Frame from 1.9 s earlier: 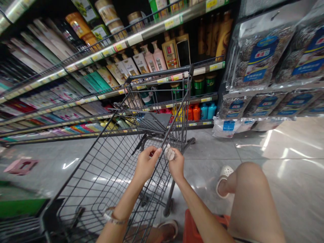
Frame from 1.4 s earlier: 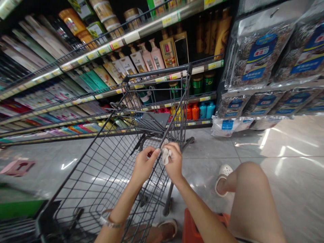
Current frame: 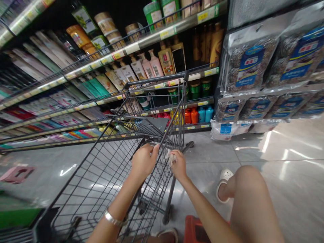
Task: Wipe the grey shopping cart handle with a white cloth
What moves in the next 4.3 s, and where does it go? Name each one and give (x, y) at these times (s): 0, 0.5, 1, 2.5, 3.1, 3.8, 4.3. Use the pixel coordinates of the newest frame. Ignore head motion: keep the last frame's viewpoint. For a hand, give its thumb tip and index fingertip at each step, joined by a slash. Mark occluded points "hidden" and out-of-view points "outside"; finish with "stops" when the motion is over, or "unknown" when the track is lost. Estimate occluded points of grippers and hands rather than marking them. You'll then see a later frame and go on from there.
white cloth: (172, 158) (168, 152) (168, 148) (172, 150) (172, 143) (173, 155) (172, 155)
right hand: (173, 160)/(168, 157) (167, 154)/(167, 146) (166, 149)/(165, 145) (171, 152)/(174, 144) (171, 145)/(170, 138) (176, 159)/(171, 152) (170, 157)/(173, 151)

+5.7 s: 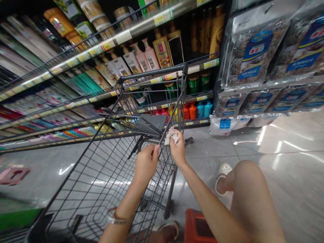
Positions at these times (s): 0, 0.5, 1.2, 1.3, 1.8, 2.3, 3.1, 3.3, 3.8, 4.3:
white cloth: (172, 136) (172, 143) (181, 143) (178, 136) (173, 137) (174, 146) (177, 138) (175, 133) (176, 127) (174, 141)
grey wire shopping cart: (130, 162) (130, 160) (129, 164) (129, 164) (132, 161) (134, 159) (133, 159) (133, 160) (132, 159) (134, 155)
left hand: (159, 146)/(157, 157) (159, 146)/(157, 157) (159, 146)/(158, 157) (158, 146)/(158, 157) (158, 146)/(157, 157) (159, 146)/(157, 157) (159, 146)/(157, 157) (158, 146)/(157, 157) (165, 135)/(160, 140) (164, 136)/(160, 140)
right hand: (171, 138)/(172, 131) (168, 144)/(169, 139) (181, 144)/(180, 141) (180, 137)/(180, 132) (172, 137)/(170, 136) (175, 149)/(171, 145) (175, 138)/(174, 136) (174, 133)/(172, 131) (175, 130)/(172, 126) (176, 143)/(171, 140)

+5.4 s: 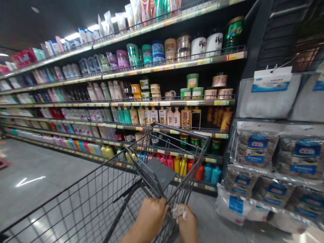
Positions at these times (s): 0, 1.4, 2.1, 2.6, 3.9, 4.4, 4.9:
white cloth: (179, 212) (182, 215) (197, 200) (189, 200) (165, 232) (160, 235) (171, 216)
grey wire shopping cart: (124, 209) (125, 216) (123, 219) (123, 217) (121, 215) (110, 230) (108, 226)
left hand: (163, 204)/(164, 212) (166, 209)/(164, 217) (167, 210)/(165, 216) (167, 207)/(165, 214) (171, 196)/(170, 198) outside outside
right hand: (180, 216)/(177, 209) (180, 213)/(180, 210) (195, 200)/(195, 198) (187, 200)/(185, 200) outside/(165, 223) outside/(159, 229) (170, 218)/(170, 212)

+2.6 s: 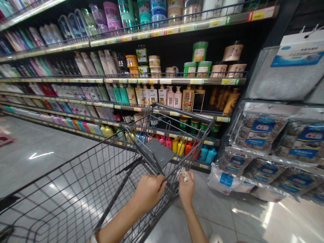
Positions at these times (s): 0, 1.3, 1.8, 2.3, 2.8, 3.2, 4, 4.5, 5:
white cloth: (184, 175) (160, 198) (156, 201) (166, 187) (168, 180) (162, 189) (138, 226) (136, 240) (143, 238)
grey wire shopping cart: (120, 188) (119, 186) (108, 198) (106, 195) (115, 189) (119, 189) (120, 191) (121, 187) (119, 191)
left hand: (163, 180)/(161, 186) (168, 172)/(166, 173) (126, 217)/(126, 225) (130, 211)/(123, 228) (142, 196)/(135, 210) (147, 190)/(139, 203) stops
right hand: (182, 175)/(180, 174) (158, 207)/(161, 192) (155, 210)/(155, 197) (166, 188)/(166, 184) (168, 186)/(167, 175) (162, 199)/(161, 183) (133, 242)/(133, 221) outside/(134, 232) (140, 240)/(140, 233)

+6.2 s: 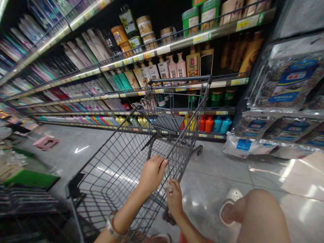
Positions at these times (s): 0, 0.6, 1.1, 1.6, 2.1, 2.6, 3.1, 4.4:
white cloth: (169, 187) (173, 183) (175, 179) (174, 166) (176, 173) (181, 177) (181, 165) (179, 168)
grey wire shopping cart: (143, 160) (143, 162) (142, 163) (142, 161) (143, 159) (143, 158) (142, 160) (151, 152)
left hand: (167, 159)/(164, 170) (167, 159)/(164, 170) (168, 159)/(165, 169) (169, 158)/(167, 168) (169, 159)/(166, 168) (169, 158)/(167, 168) (169, 158)/(167, 168) (177, 143)/(173, 148)
right hand: (169, 189)/(166, 182) (176, 184)/(171, 185) (172, 180)/(172, 175) (175, 171)/(176, 165) (175, 177)/(175, 169) (182, 180)/(180, 174) (179, 164)/(179, 162) (179, 171)/(177, 165)

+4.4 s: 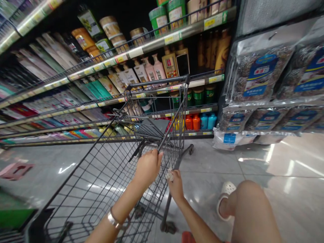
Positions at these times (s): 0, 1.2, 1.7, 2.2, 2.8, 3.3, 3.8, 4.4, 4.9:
white cloth: (170, 175) (172, 159) (172, 156) (171, 166) (175, 161) (174, 151) (176, 144) (176, 149) (175, 157)
grey wire shopping cart: (131, 169) (128, 172) (130, 167) (131, 164) (129, 168) (129, 169) (129, 169) (132, 161) (133, 160)
right hand: (170, 179)/(167, 173) (170, 157)/(170, 157) (171, 156)/(169, 155) (173, 171)/(168, 165) (175, 162)/(174, 160) (172, 150)/(172, 149) (174, 147)/(175, 141) (176, 152)/(175, 146) (176, 163)/(173, 156)

